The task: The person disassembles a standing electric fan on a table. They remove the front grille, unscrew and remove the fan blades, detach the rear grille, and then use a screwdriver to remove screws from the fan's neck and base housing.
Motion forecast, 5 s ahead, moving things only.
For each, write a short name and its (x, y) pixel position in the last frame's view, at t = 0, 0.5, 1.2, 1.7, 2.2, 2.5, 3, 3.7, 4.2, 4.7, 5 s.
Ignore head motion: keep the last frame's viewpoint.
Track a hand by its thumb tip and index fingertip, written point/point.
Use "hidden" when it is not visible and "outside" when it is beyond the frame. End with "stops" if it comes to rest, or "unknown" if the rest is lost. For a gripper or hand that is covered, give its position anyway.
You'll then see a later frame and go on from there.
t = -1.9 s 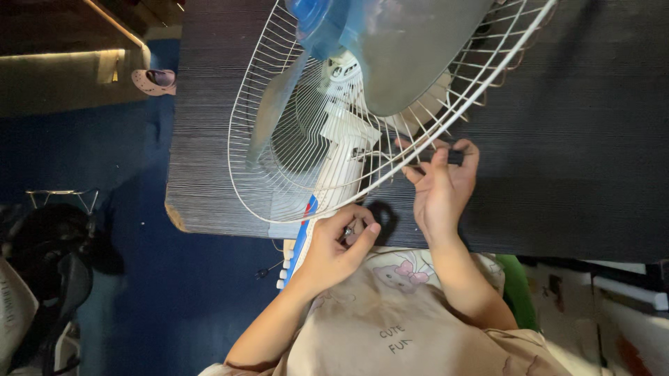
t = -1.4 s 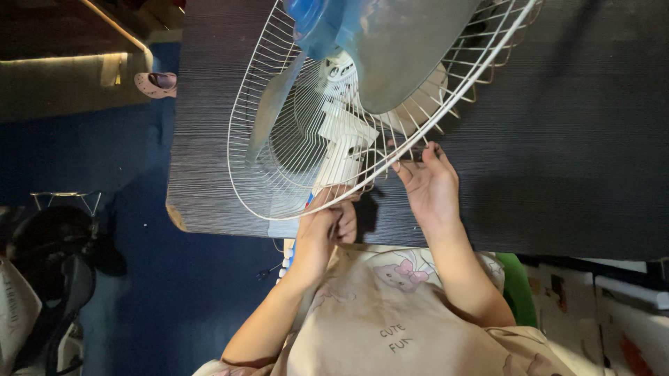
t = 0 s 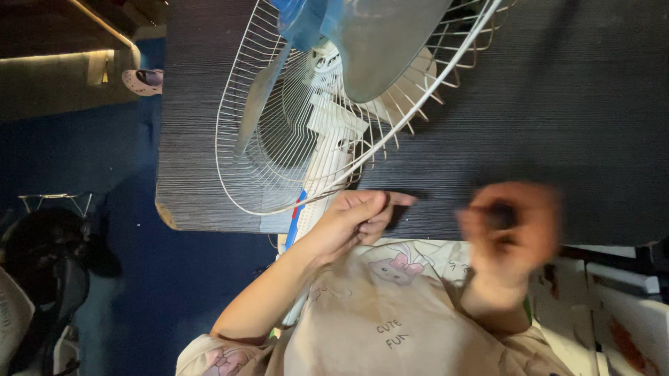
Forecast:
black-handled screwdriver: (502, 216) (424, 220) (406, 230) (411, 227) (421, 214) (452, 210) (422, 219) (602, 4) outside outside outside
silver bolt: hidden hidden (363, 193) (371, 194) (396, 199) (427, 195) (512, 97) (591, 6) outside outside outside
small metal nut: hidden hidden (383, 202) (388, 206) (390, 203) (393, 202) hidden hidden (570, 1) stops
left hand: (381, 196)/(406, 206) (391, 205)/(412, 217) (328, 174)/(374, 160) (326, 175)/(389, 168) (371, 181)/(409, 166) (385, 205)/(411, 174) (390, 204)/(393, 166) (382, 221)/(387, 198) (338, 211)/(343, 189) (323, 214)/(326, 198) (319, 215)/(321, 198)
right hand: (462, 195)/(487, 181) (393, 213)/(392, 191) (379, 211)/(380, 192) (391, 206)/(382, 193) (393, 204)/(392, 181) (416, 195)/(415, 178) (398, 211)/(390, 190) (569, 22)/(589, 3) outside (602, 9)/outside (606, 16)/outside

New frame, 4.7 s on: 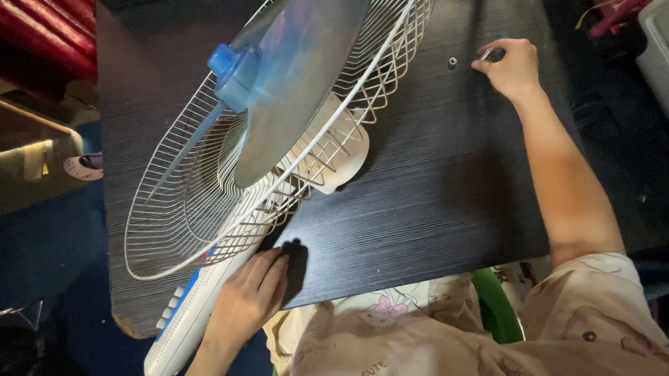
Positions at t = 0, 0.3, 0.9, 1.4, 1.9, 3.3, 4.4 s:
white fan column with buttons: (204, 292) (204, 292) (199, 290) (172, 299) (167, 268) stops
fan motor with wire rear grille: (272, 151) (272, 151) (278, 138) (284, 133) (288, 119) (271, 133) (270, 142)
left hand: (283, 273)/(282, 256) (278, 274)/(277, 258) (259, 251)/(218, 211) (226, 289)/(203, 242) (229, 254)/(215, 210) (270, 203)/(268, 209) (267, 219)/(270, 209)
right hand: (474, 65)/(480, 53) (478, 69)/(490, 40) (331, 177)/(347, 104) (326, 172)/(343, 112) (329, 163)/(346, 101) (321, 172)/(342, 99) (322, 172)/(343, 101)

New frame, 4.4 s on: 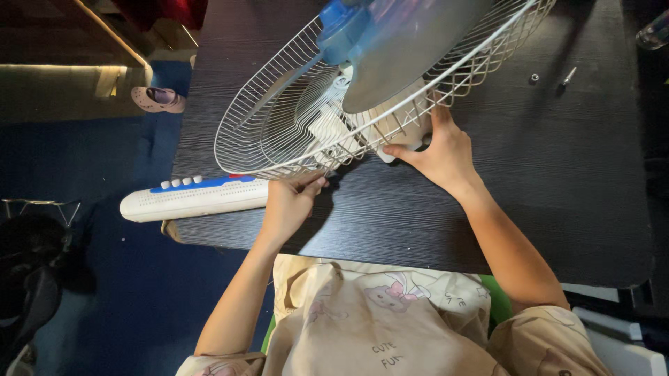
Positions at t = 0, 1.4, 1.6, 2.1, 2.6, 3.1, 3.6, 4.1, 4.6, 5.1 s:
black-handled screwdriver: hidden (444, 195) (450, 194) hidden hidden hidden hidden hidden hidden (473, 139)
metal torsion spring: hidden hidden (377, 178) (569, 134) (583, 119) stops
fan motor with wire rear grille: (364, 99) (381, 105) (381, 105) (381, 105) (381, 105) (381, 105) (395, 109) (426, 145) (438, 164) (438, 164)
blue three-blade propeller: (347, 38) (347, 38) (347, 38) (347, 38) (347, 38) (347, 38) (347, 38) (347, 38) (347, 38) (431, 135)
blue blade cap: (334, 16) (334, 16) (334, 16) (334, 16) (334, 16) (334, 16) (334, 16) (334, 16) (334, 16) (442, 127)
left hand: (321, 181)/(326, 174) (335, 174)/(338, 169) (337, 181)/(343, 173) (331, 187)/(329, 176) (336, 193)/(338, 180) (435, 136)/(409, 74) (428, 169)/(418, 158) (384, 289)/(372, 281) (395, 304)/(399, 229) (413, 188)/(424, 78)
right hand: (386, 151)/(428, 87) (371, 194)/(369, 175) (379, 195)/(377, 185) (564, 141)/(571, 140) (576, 126)/(587, 120) (495, 143)/(509, 133) (515, 156)/(530, 147) (629, 155)/(634, 148) (503, 145)/(510, 102) (446, 141)/(438, 111)

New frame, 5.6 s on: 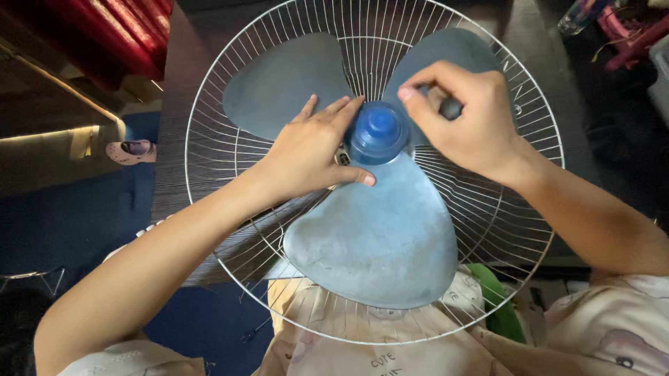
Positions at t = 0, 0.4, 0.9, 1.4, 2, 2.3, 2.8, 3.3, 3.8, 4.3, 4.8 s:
black-handled screwdriver: (445, 104) (436, 118) (445, 118) (440, 122) (496, 91) hidden hidden hidden hidden (525, 116) (385, 83)
blue three-blade propeller: (376, 135) (377, 134) (377, 135) (375, 135) (371, 134) (373, 128) (378, 129) (375, 132) (369, 130) (367, 126) (355, 130)
blue blade cap: (380, 124) (378, 123) (376, 123) (375, 123) (418, 71) (614, 27) (530, 143) (523, 145) stops
left hand: (371, 188)/(355, 95) (373, 188)/(357, 95) (372, 189)/(358, 96) (373, 188)/(356, 93) (368, 186)/(360, 90) (362, 164)/(377, 113) (364, 162)/(376, 117) (371, 170)/(377, 95) (370, 168)/(366, 116) (368, 163)/(352, 92) (365, 164)/(344, 93)
right hand: (396, 103)/(402, 81) (402, 111)/(398, 71) (396, 118)/(396, 78) (390, 114)/(396, 76) (443, 95)/(452, 58) (607, 53)/(625, 39) (527, 144)/(544, 136) (557, 126)/(581, 108) (568, 127)/(586, 113) (475, 106)/(500, 111) outside/(432, 37)

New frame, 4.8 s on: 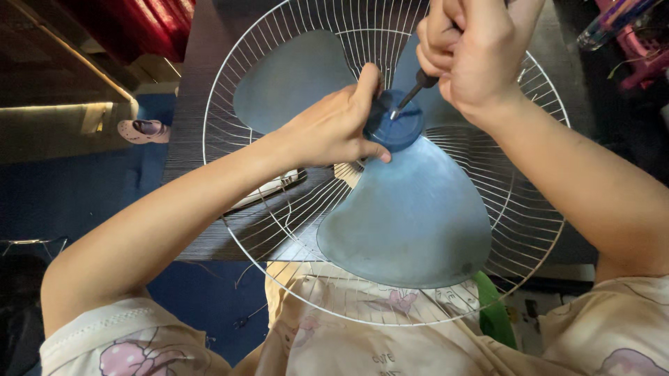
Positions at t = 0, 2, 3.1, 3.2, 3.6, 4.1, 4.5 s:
fan motor with wire rear grille: (385, 144) (385, 144) (395, 144) (397, 145) (403, 145) (402, 146) (396, 144)
blue three-blade propeller: (394, 120) (136, 18) (268, 43) stops
left hand: (388, 161)/(377, 88) (162, 35)/(98, 2) unknown
right hand: outside/(474, 41) (566, 100)/(582, 88) (413, 184)/(416, 133) (416, 180)/(416, 131) (417, 174)/(408, 125) (416, 181)/(428, 120) (415, 186)/(427, 113)

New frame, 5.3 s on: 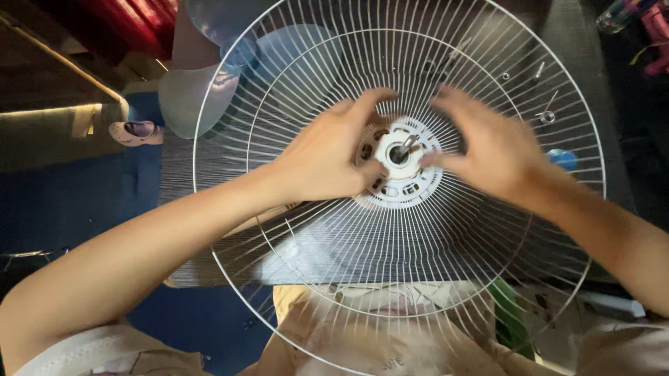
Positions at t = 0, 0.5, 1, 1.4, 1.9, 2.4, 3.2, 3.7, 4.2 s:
white plastic lock ring: (398, 155) (393, 153) (397, 155) (395, 157) (393, 155) (393, 150) (397, 149) (408, 151) (649, 49)
left hand: (382, 165)/(405, 82) (380, 176)/(399, 87) (379, 194)/(403, 95) (382, 184)/(397, 82) (373, 181)/(395, 81) (386, 174)/(403, 58) (364, 146)/(359, 64) (397, 164)/(411, 69) (265, 118)/(193, 22)
right hand: (422, 162)/(436, 93) (416, 168)/(426, 98) (411, 191)/(417, 113) (427, 165)/(441, 83) (416, 176)/(417, 88) (424, 166)/(434, 74) (448, 126)/(447, 71) (408, 189)/(403, 118) (615, 81)/(649, 57)

